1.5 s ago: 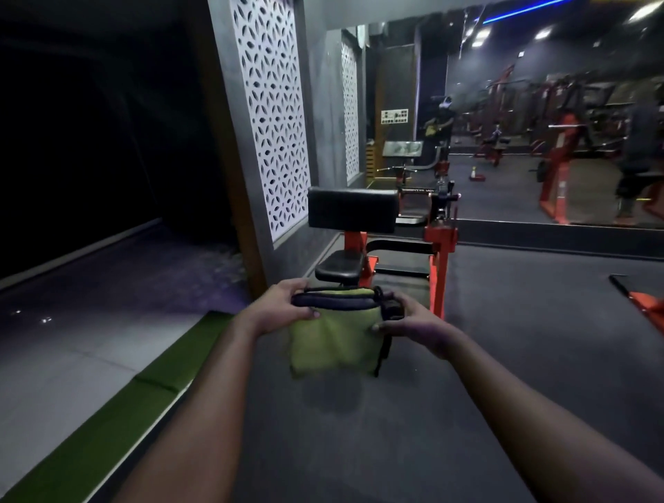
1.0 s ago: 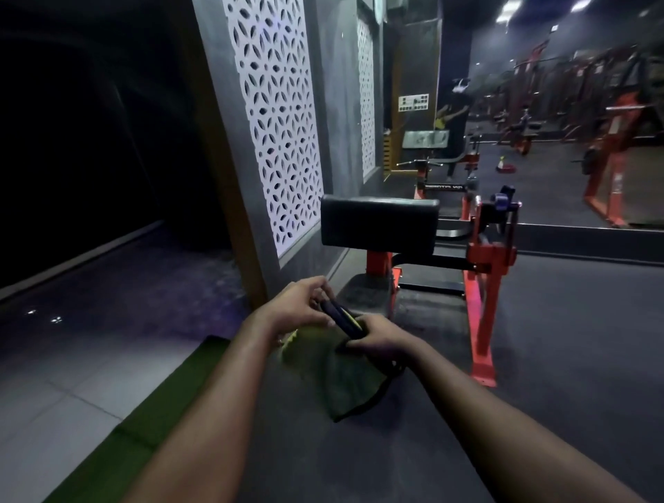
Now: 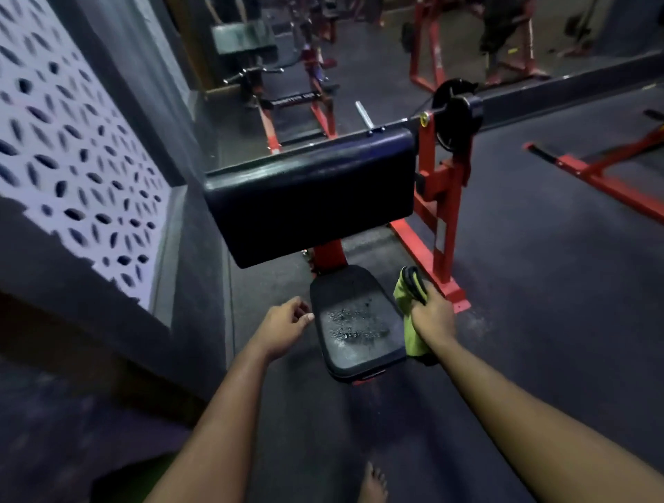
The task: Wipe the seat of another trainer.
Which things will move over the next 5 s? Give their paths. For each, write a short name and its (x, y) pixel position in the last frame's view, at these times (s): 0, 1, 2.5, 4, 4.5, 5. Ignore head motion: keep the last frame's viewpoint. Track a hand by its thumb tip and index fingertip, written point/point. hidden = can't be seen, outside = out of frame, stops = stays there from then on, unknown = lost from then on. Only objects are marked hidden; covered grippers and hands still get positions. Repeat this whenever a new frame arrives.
green and grey cleaning cloth: (414, 314) (378, 336) (390, 328) (377, 298) (371, 292) (366, 287)
left hand: (310, 316)/(308, 317) (318, 321)/(316, 308) (314, 312)/(309, 304) stops
right hand: (415, 308)/(413, 282) (358, 320)/(375, 309) (380, 312)/(391, 302) (361, 288)/(371, 276) (354, 286)/(360, 273) (348, 285)/(350, 273)

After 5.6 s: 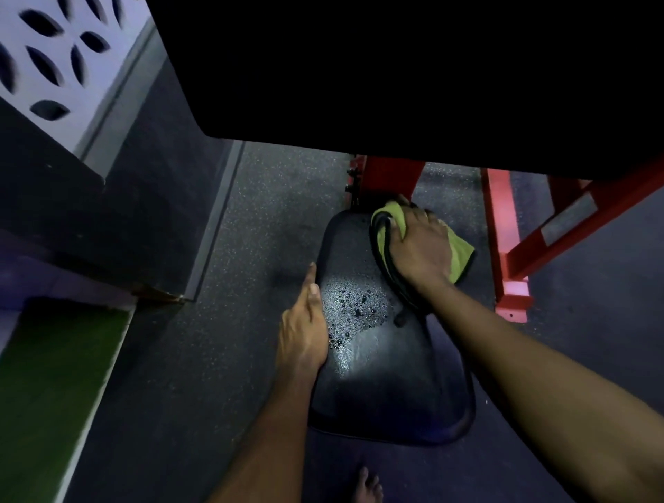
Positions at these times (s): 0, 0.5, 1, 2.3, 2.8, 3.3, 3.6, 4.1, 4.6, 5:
green and grey cleaning cloth: (417, 249) (406, 252) (394, 246) (345, 300) (343, 344) (363, 369) (404, 374) (423, 353) (406, 290) (401, 348)
left hand: (315, 282)/(314, 259) (314, 282)/(313, 259) (312, 283)/(311, 261) (250, 345)/(290, 363) (223, 365)/(259, 370) (245, 366)/(291, 385) (253, 359)/(291, 377) (291, 335)/(305, 325) (300, 329)/(298, 305) (297, 328)/(298, 306)
right hand: (394, 221)/(405, 205) (370, 240)/(372, 218) (366, 237)/(363, 218) (315, 304)/(304, 281) (310, 349)/(301, 318) (318, 356)/(335, 322) (369, 355)/(385, 325) (390, 329)/(413, 305) (369, 271)/(387, 246) (362, 331)/(371, 298)

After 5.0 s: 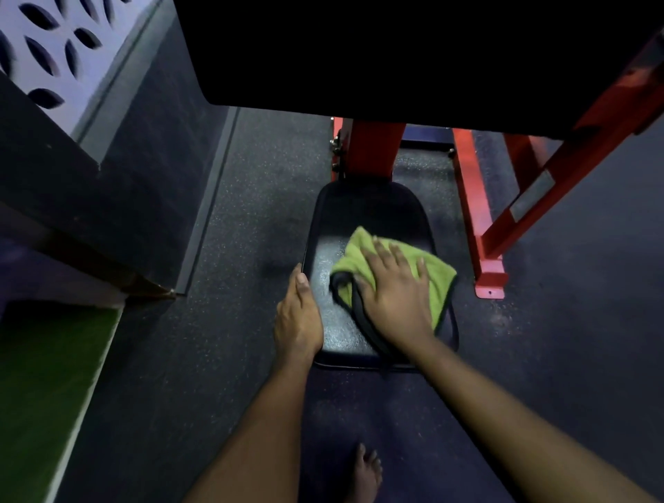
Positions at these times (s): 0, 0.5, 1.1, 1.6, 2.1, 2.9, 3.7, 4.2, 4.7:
green and grey cleaning cloth: (392, 288) (343, 321) (377, 292) (370, 296) (432, 345) (432, 307) (421, 251) (400, 209) (368, 199)
left hand: (299, 274)/(297, 261) (248, 264)/(287, 277) (262, 276)/(300, 289) (270, 274)/(302, 289) (317, 278)/(307, 271) (329, 269)/(301, 256) (332, 265)/(301, 255) (327, 263)/(301, 253) (311, 266)/(310, 276)
right hand: (357, 274)/(363, 249) (294, 322)/(312, 289) (329, 272)/(346, 245) (326, 284)/(334, 257) (429, 316)/(461, 302) (437, 277)/(454, 296) (418, 224)/(438, 240) (384, 185)/(400, 181) (335, 191)/(338, 177)

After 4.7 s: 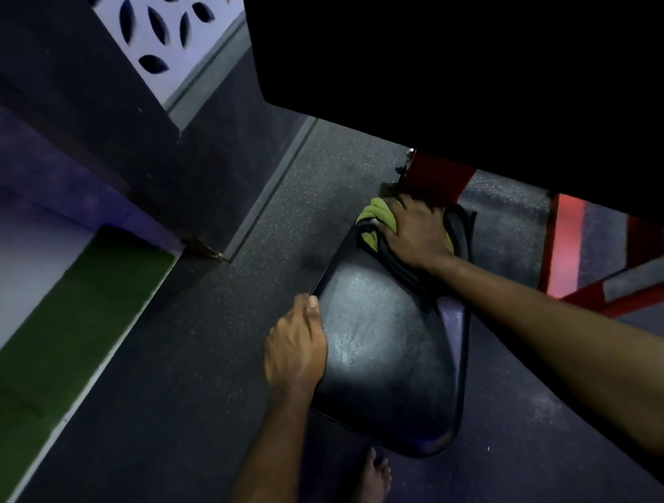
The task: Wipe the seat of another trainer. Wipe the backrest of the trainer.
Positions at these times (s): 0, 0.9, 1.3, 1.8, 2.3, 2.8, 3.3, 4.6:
green and grey cleaning cloth: (410, 234) (336, 253) (317, 318) (320, 357) (327, 384) (408, 468) outside outside
left hand: (313, 297)/(316, 301) (233, 317)/(267, 326) (184, 365)/(227, 343) (190, 365)/(222, 343) (174, 394)/(220, 355) (131, 459)/(212, 399) unknown
right hand: (374, 217)/(386, 200) (290, 267)/(329, 256) (264, 339)/(287, 314) (274, 405)/(266, 362) (296, 421)/(274, 374) (383, 470)/(386, 401) unknown

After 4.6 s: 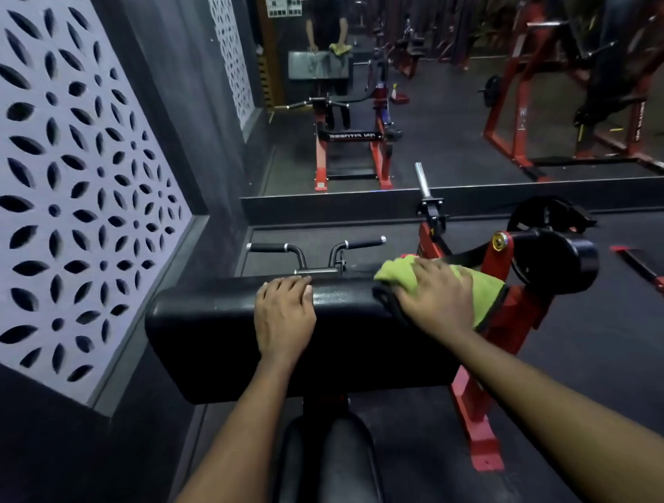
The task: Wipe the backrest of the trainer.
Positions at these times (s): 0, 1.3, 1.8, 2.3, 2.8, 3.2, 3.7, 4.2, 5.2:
green and grey cleaning cloth: (441, 290) (423, 280) (389, 283) (366, 288) (333, 290) (307, 287) (254, 292) (214, 296) (371, 289)
left hand: (305, 289)/(307, 282) (307, 286)/(307, 281) (295, 282)/(297, 276) (215, 306)/(201, 294) (158, 313)/(155, 303) (138, 314)/(150, 302) (122, 321)/(144, 315) (110, 320)/(131, 310) (224, 295)/(222, 286)
right hand: (393, 286)/(412, 273) (372, 275)/(390, 270) (361, 309)/(344, 267) (338, 322)/(316, 272) (288, 315)/(287, 267) (266, 315)/(262, 270) (196, 317)/(218, 278) (166, 321)/(169, 280) (327, 301)/(337, 271)

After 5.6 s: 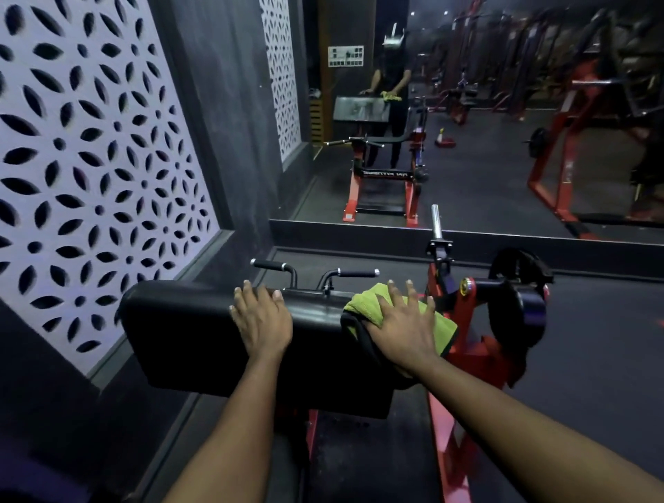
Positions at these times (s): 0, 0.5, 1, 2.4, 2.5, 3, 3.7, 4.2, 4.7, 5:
green and grey cleaning cloth: (398, 324) (381, 322) (371, 313) (346, 299) (349, 300) (351, 301) (343, 299) (357, 293) (297, 292) (309, 291)
left hand: (274, 293)/(261, 287) (270, 284)/(246, 286) (256, 290)/(229, 293) (260, 287)/(226, 295) (260, 287)/(226, 296) (259, 286)/(225, 294) (258, 286)/(225, 295) (256, 283)/(227, 295) (251, 286)/(224, 297) (257, 282)/(225, 296)
right hand: (359, 318)/(377, 294) (349, 291)/(364, 296) (336, 297)/(335, 295) (329, 291)/(325, 285) (335, 293)/(332, 286) (339, 291)/(333, 292) (331, 288)/(329, 292) (331, 291)/(314, 287) (267, 286)/(253, 280) (284, 292)/(270, 278)

